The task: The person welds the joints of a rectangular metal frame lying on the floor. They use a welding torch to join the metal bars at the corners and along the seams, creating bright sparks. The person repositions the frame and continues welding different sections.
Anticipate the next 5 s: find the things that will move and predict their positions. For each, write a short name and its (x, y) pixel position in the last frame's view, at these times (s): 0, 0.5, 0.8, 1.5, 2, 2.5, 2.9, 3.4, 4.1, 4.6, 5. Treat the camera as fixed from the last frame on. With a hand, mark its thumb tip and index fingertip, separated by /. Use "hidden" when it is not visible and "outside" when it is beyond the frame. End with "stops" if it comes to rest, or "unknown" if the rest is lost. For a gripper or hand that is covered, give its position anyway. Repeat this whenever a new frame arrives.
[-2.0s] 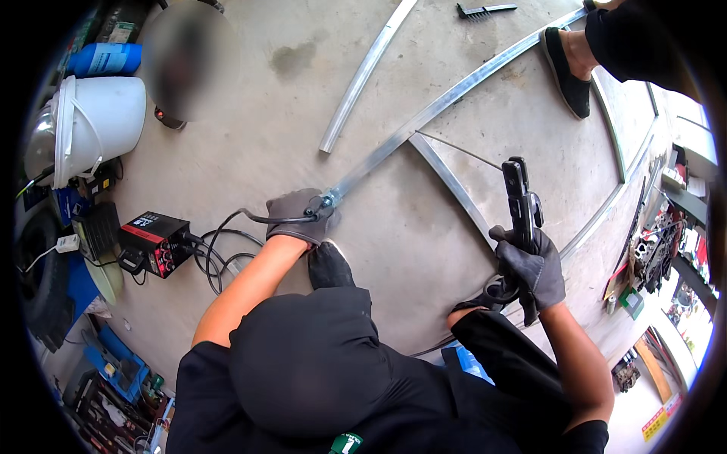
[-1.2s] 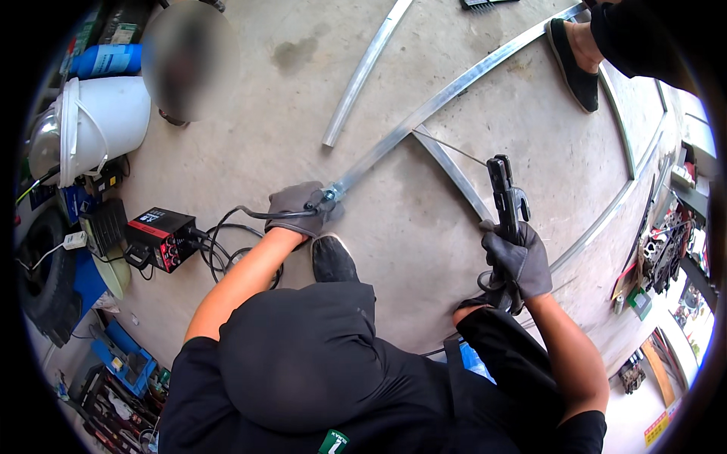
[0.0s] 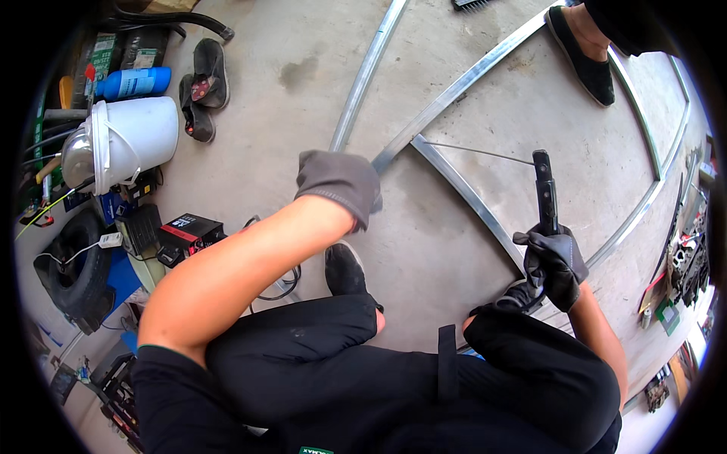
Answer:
black electrode holder with welding rod: (546, 195) (522, 191) (513, 190) (516, 188) (506, 190) (509, 189) (512, 188) (505, 188) (508, 190) (508, 188) (516, 184)
left hand: (342, 208)/(342, 201) (357, 190)/(349, 185) (354, 187)/(345, 181) (356, 184)/(342, 175) (352, 182)/(346, 180) (360, 178)/(348, 174) (354, 188)/(347, 181) (358, 181)/(350, 174) (351, 186)/(348, 183) (363, 176)/(342, 168) (351, 184)/(351, 186)
right hand: (527, 229)/(520, 239) (499, 225)/(494, 233) (495, 223)/(487, 230) (497, 217)/(489, 228) (484, 222)/(490, 231) (486, 222)/(487, 228) (490, 219)/(486, 227) (486, 218)/(481, 226) (486, 222)/(488, 230) (484, 221)/(488, 228) (494, 216)/(489, 225)

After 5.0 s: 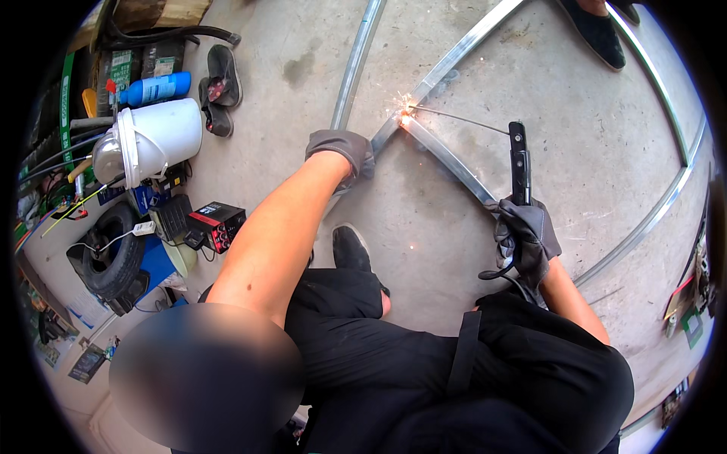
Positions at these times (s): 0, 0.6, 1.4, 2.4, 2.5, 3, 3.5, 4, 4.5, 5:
black electrode holder with welding rod: (520, 166) (512, 170) (509, 172) (503, 172) (503, 172) (505, 169) stops

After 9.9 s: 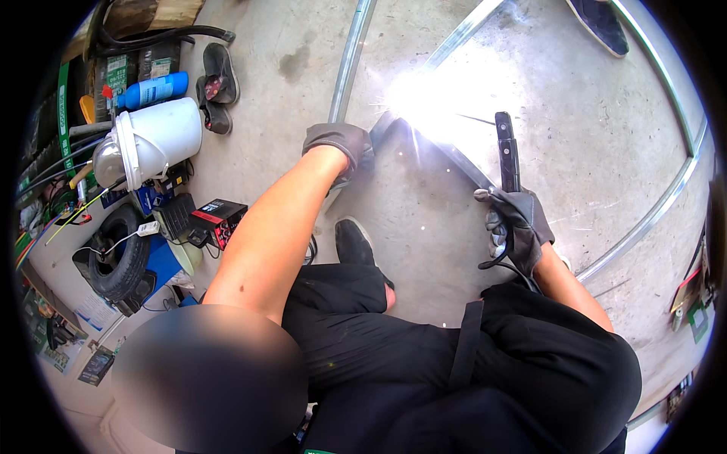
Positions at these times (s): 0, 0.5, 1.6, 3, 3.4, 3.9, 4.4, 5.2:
black electrode holder with welding rod: (508, 154) (509, 156) (509, 154) (500, 155) (500, 156) (494, 181) (482, 174) (488, 185)
right hand: (488, 188)/(478, 197) (487, 190)/(480, 197) (488, 186)/(479, 196) (477, 191)/(476, 202) (477, 192)/(475, 199) (476, 217)/(482, 212) (471, 209)/(478, 203) (481, 218)/(490, 208)

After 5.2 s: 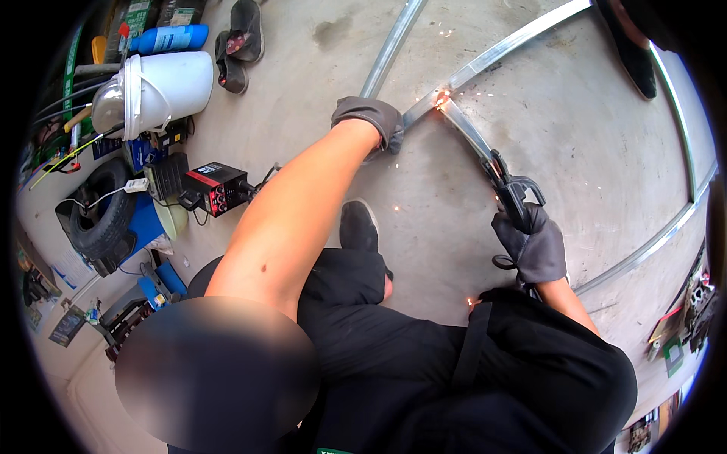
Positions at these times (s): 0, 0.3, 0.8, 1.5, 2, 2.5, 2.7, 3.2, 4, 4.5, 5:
left hand: (386, 149)/(384, 146) (389, 149)/(385, 145) (387, 141)/(383, 138) (385, 147)/(385, 148) (392, 139)/(386, 140) (384, 146)/(385, 148) (386, 145)/(386, 147) (388, 146)/(386, 146) (386, 146)/(388, 143) (383, 149)/(386, 150) (395, 136)/(391, 141)

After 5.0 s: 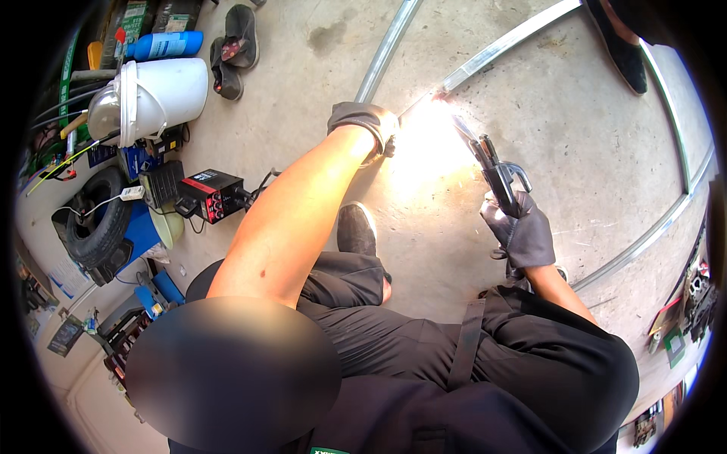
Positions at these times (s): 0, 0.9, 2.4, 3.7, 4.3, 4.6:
black electrode holder with welding rod: (499, 178) (651, 272) (500, 183) (588, 219) (604, 438) (599, 420)
left hand: (390, 138)/(386, 143) (334, 119)/(316, 98) (389, 154)/(382, 143) (387, 157)/(383, 144) (375, 129)/(349, 110) (359, 165)/(362, 146)
right hand: (487, 212)/(494, 205) (618, 288)/(601, 281) (470, 209)/(475, 223) (543, 248)/(546, 257) (562, 429)/(555, 419) (542, 426)/(524, 408)

